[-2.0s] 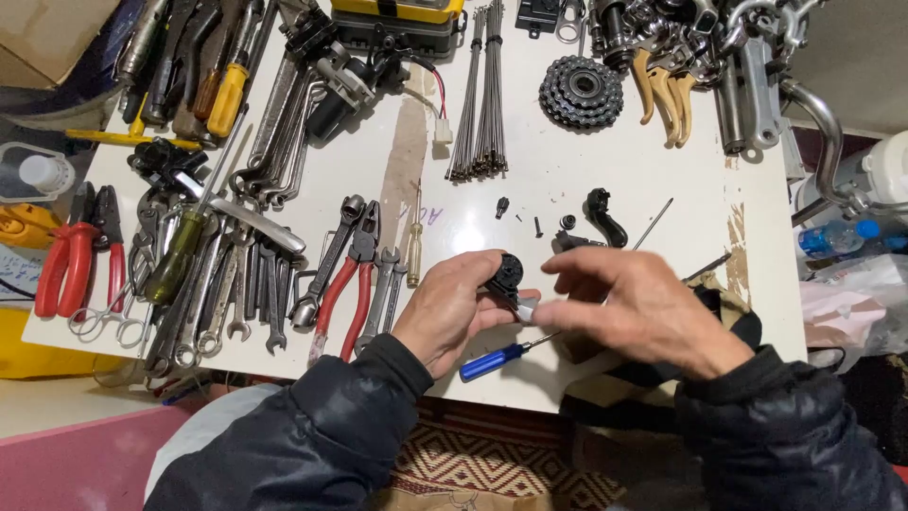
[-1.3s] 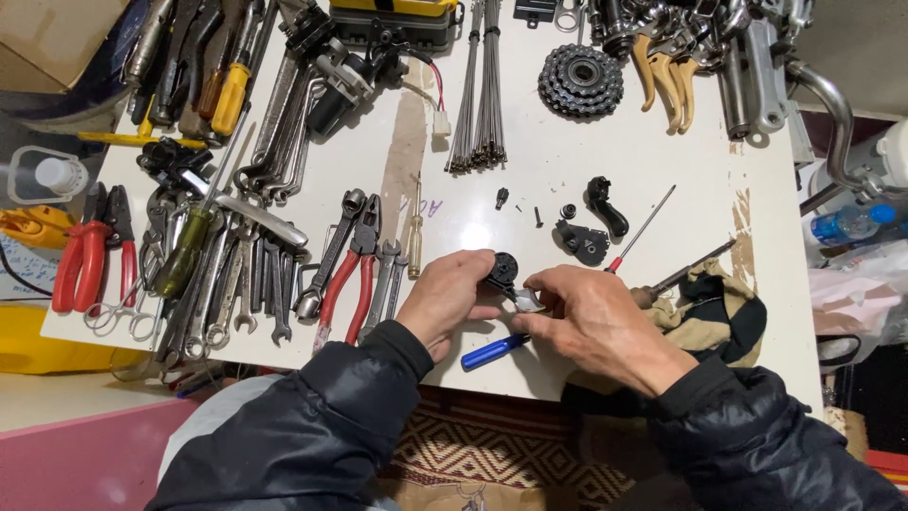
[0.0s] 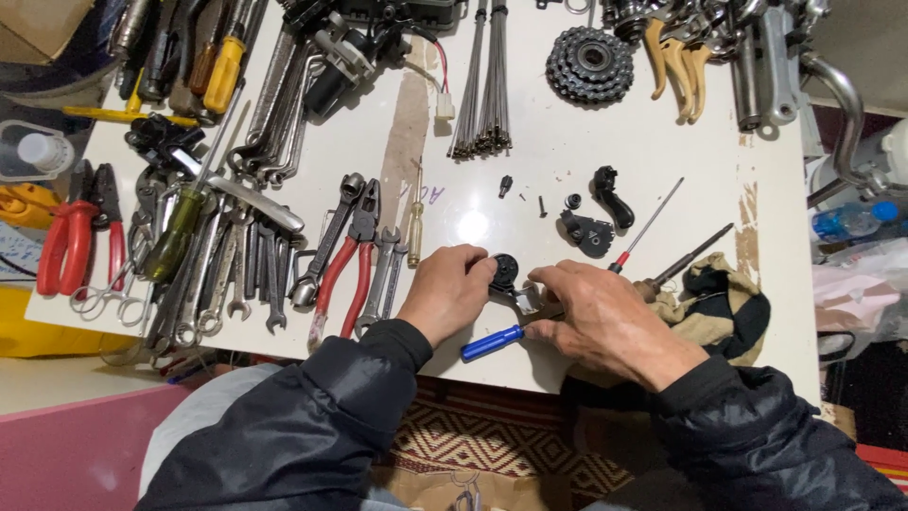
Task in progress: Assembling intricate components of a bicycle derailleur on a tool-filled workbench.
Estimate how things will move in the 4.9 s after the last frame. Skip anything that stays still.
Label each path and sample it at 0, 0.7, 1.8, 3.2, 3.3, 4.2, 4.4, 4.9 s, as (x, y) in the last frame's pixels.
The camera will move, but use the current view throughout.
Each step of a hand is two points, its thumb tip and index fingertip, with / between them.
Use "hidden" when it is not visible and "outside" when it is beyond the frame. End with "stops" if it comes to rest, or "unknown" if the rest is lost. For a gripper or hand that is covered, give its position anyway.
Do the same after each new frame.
black shifter lever with ring end: (611, 196) (606, 187) (548, 222) (545, 213) (542, 214) (547, 224) (550, 217) (504, 203)
left hand: (490, 259)/(483, 256) (528, 220)/(500, 208) (523, 175)/(535, 171) (534, 211)/(525, 176) (524, 211)/(523, 177) (498, 202)/(522, 182) (503, 188)/(525, 175) (468, 152)/(494, 166)
right hand: (533, 328)/(529, 279) (620, 208)/(629, 199) (564, 238)/(550, 234) (565, 229)/(556, 216) (560, 231)/(557, 213) (561, 232)/(564, 218) (562, 232)/(570, 207) (614, 209)/(604, 196)

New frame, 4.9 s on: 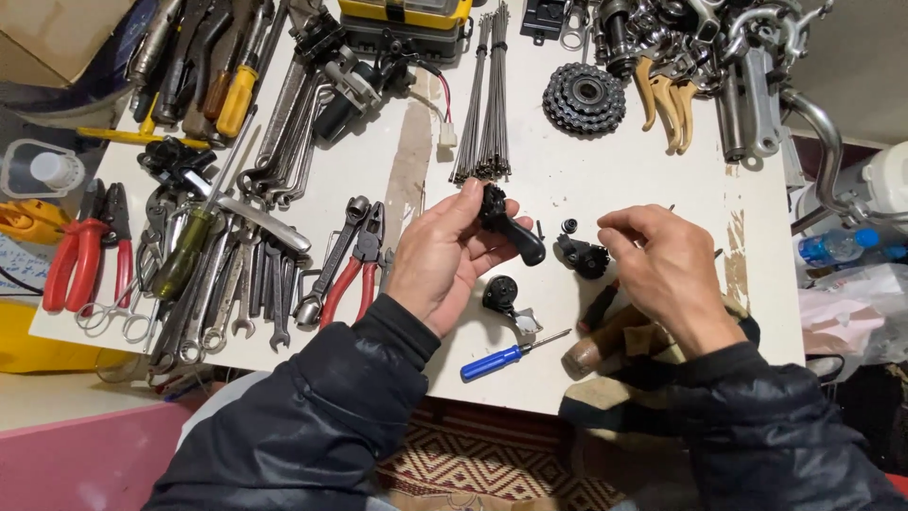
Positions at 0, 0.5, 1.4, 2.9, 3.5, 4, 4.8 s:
black shifter lever with ring end: (508, 227) (508, 243) (519, 242) (527, 247) (533, 249) (540, 263) (534, 256)
left hand: (475, 179)/(499, 192) (486, 194)/(510, 214) (488, 199)/(515, 204) (494, 210)/(522, 201) (506, 209)/(526, 198) (535, 220)/(534, 212) (546, 258)/(540, 217)
right hand: (611, 233)/(601, 221) (583, 224)/(585, 211) (569, 225)/(568, 204) (556, 238)/(562, 219) (569, 238)/(574, 215) (571, 248)/(577, 213) (564, 248)/(568, 221)

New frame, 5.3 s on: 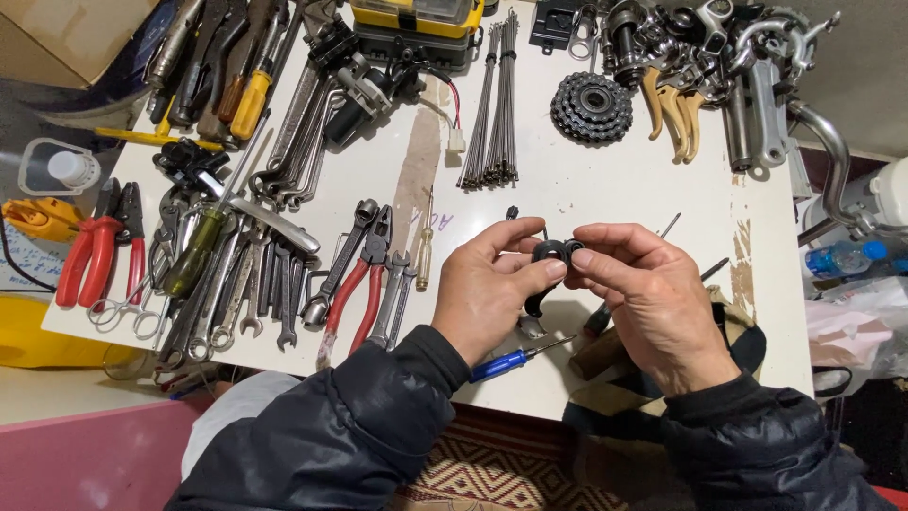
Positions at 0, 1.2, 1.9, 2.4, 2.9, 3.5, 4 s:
black shifter lever with ring end: (543, 273) (549, 273) (559, 271) (562, 277) (561, 282) (566, 282) (570, 285)
left hand: (558, 270)/(535, 224) (548, 238)/(554, 223) (549, 238)/(559, 222) (551, 243)/(561, 228) (553, 245)/(564, 233) (571, 268)/(571, 230) (578, 282)/(587, 245)
right hand: (572, 255)/(578, 233) (574, 253)/(588, 221) (585, 252)/(598, 220) (581, 258)/(594, 226) (574, 268)/(581, 238) (578, 267)/(586, 236) (591, 269)/(592, 242)

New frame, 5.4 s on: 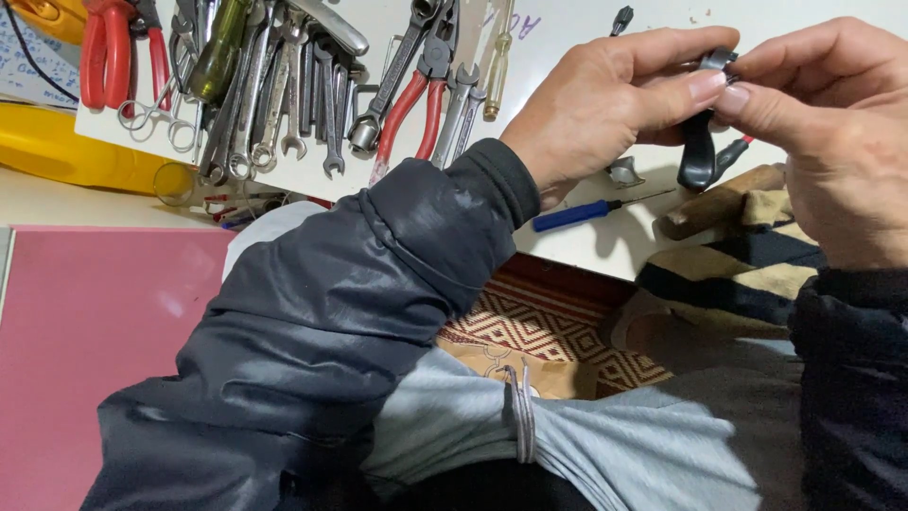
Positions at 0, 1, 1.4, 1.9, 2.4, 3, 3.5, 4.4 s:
black shifter lever with ring end: (701, 124) (653, 83) (640, 89) (638, 99) (652, 116) (665, 143) (667, 144) (652, 137)
small black bushing: (728, 71) hidden hidden hidden hidden (695, 128) (700, 100) hidden
left hand: (720, 83)/(740, 39) (647, 35)/(655, 18) (637, 41)/(648, 20) (634, 57)/(661, 35) (657, 72)/(684, 44) (667, 96)/(696, 81) (663, 96)/(689, 84) (665, 143)/(672, 90)
right hand: (714, 89)/(747, 66) (729, 95)/(738, 78) (699, 127)/(695, 128) (694, 138)/(691, 115) (710, 116)/(712, 97) (704, 132)/(707, 119) (713, 111)/(715, 96) (681, 94)/(678, 94)

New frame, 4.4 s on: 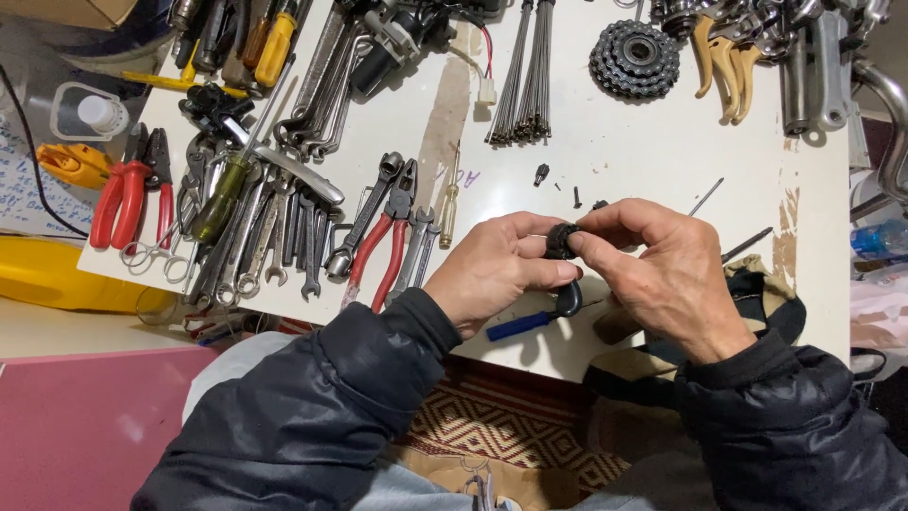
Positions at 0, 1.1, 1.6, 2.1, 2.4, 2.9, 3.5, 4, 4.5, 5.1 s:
black shifter lever with ring end: (565, 267) (567, 271) (563, 262) (543, 243) (541, 245) (538, 243) (539, 242) (537, 244) (539, 246) (541, 250)
small black bushing: hidden hidden hidden (594, 253) (594, 253) (595, 255) (602, 270) stops
left hand: (573, 273)/(576, 231) (572, 268)/(588, 225) (568, 260)/(580, 215) (544, 238)/(541, 200) (543, 242)/(542, 205) stops
right hand: (578, 237)/(578, 236) (584, 243)/(582, 244) (584, 241)/(577, 219) (617, 262)/(611, 243) (611, 260)/(597, 241) (608, 258)/(594, 241) (602, 273)/(608, 261) (611, 245)/(606, 243) (583, 247)/(599, 244) (596, 254)/(597, 245)

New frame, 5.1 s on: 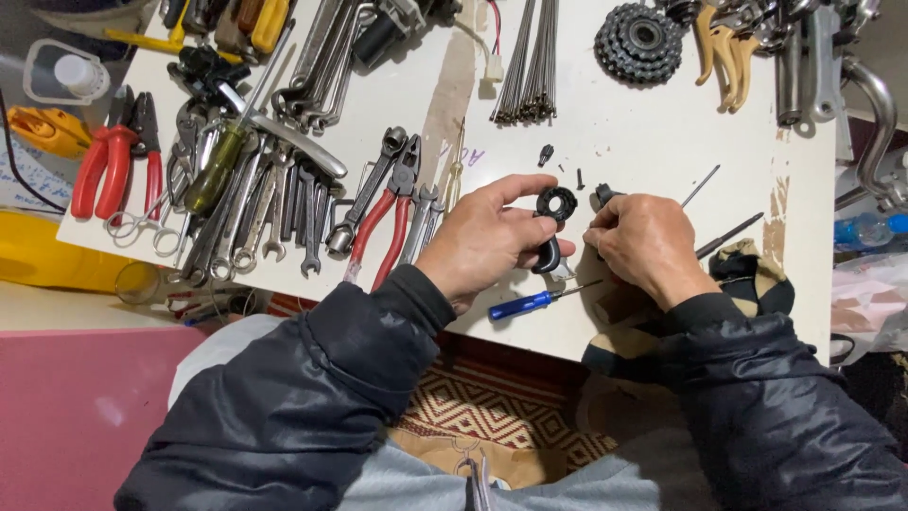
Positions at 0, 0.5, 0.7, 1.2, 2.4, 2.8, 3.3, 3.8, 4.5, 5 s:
black shifter lever with ring end: (552, 227) (555, 228) (555, 228) (558, 230) (560, 229) (538, 223) (565, 224) (570, 214) (565, 208) (567, 206)
thin metal wire ring: (588, 236) (590, 235) (591, 235) hidden hidden (602, 222) (596, 232) stops
left hand: (555, 225)/(555, 182) (559, 226)/(559, 183) (560, 225)/(559, 183) (563, 227)/(563, 184) (563, 230)/(554, 194) (554, 214)/(554, 204) (594, 224)/(576, 212) (600, 231)/(580, 199) (588, 225)/(575, 190) (591, 222)/(577, 189)
right hand: (598, 236)/(599, 227) (600, 233)/(597, 223) (600, 238)/(598, 225) (597, 239)/(596, 226) (594, 240)/(585, 227) (608, 226)/(605, 214) (597, 243)/(601, 232) (603, 239)/(606, 231) (613, 273)/(613, 250) (597, 260)/(600, 254)

